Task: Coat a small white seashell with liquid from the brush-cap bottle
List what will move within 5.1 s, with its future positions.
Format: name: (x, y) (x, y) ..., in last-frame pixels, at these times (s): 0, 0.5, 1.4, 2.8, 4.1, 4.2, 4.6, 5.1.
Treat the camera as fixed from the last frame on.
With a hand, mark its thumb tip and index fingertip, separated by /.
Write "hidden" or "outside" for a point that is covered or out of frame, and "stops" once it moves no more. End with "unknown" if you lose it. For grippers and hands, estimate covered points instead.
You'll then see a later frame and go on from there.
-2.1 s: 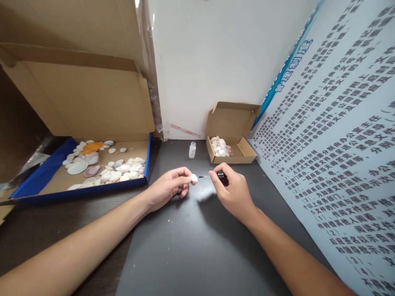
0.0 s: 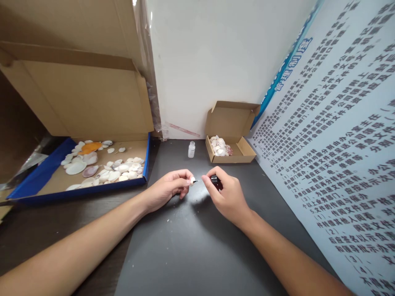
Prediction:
right hand: (205, 178)/(209, 185) (207, 177)/(211, 184) (206, 178)/(209, 184) (208, 175)/(213, 182) (209, 175)/(214, 180) (205, 179)/(212, 183) (206, 177)/(213, 181) (209, 176)/(217, 180)

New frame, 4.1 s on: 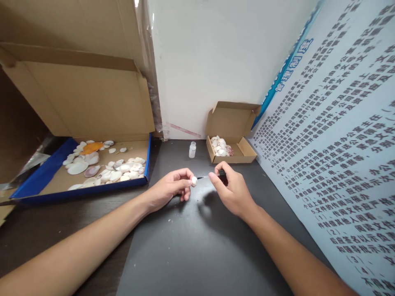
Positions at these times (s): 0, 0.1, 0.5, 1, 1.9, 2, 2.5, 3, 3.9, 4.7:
right hand: (210, 176)/(216, 180) (207, 179)/(214, 183) (208, 177)/(215, 181) (211, 176)/(218, 180) (209, 181)/(216, 189) (208, 181)/(215, 190) (207, 181)/(213, 191) (209, 180)/(215, 191) (211, 177)/(216, 188) (207, 178)/(212, 185)

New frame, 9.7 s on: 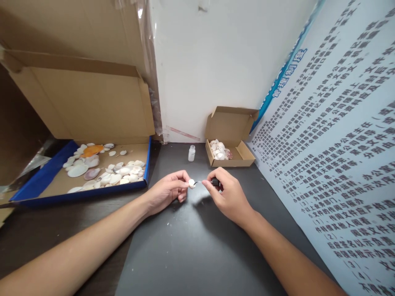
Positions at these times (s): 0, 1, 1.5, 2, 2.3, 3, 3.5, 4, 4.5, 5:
small white seashell: (192, 183) (191, 182) (188, 180) (185, 177) (182, 177) (183, 178) (184, 180) stops
black bottle cap with brush: (210, 183) (209, 184) (206, 187) (202, 184) (202, 185) (203, 182) (204, 184) stops
left hand: (191, 185)/(189, 185) (191, 184)/(189, 183) (189, 183)/(187, 183) (186, 179)/(184, 179) (183, 180)/(180, 181) (182, 181)/(178, 183) (183, 183)/(179, 184) stops
right hand: (205, 183)/(208, 186) (205, 183)/(208, 187) (200, 184)/(204, 193) (200, 181)/(203, 190) (200, 184)/(201, 190) (201, 182)/(203, 187) (201, 184)/(202, 187) (202, 184)/(204, 189) stops

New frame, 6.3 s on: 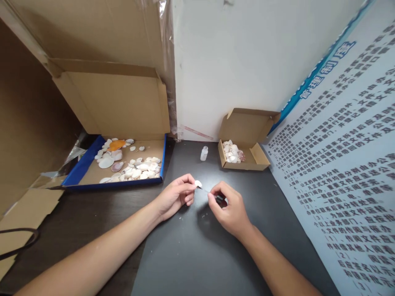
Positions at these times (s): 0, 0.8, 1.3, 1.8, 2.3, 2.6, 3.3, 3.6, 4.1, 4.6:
left hand: (198, 187)/(194, 187) (198, 188)/(193, 187) (200, 187)/(196, 187) (201, 188)/(197, 189) (202, 189)/(198, 190) (202, 188)/(199, 189) (203, 189)/(199, 191) stops

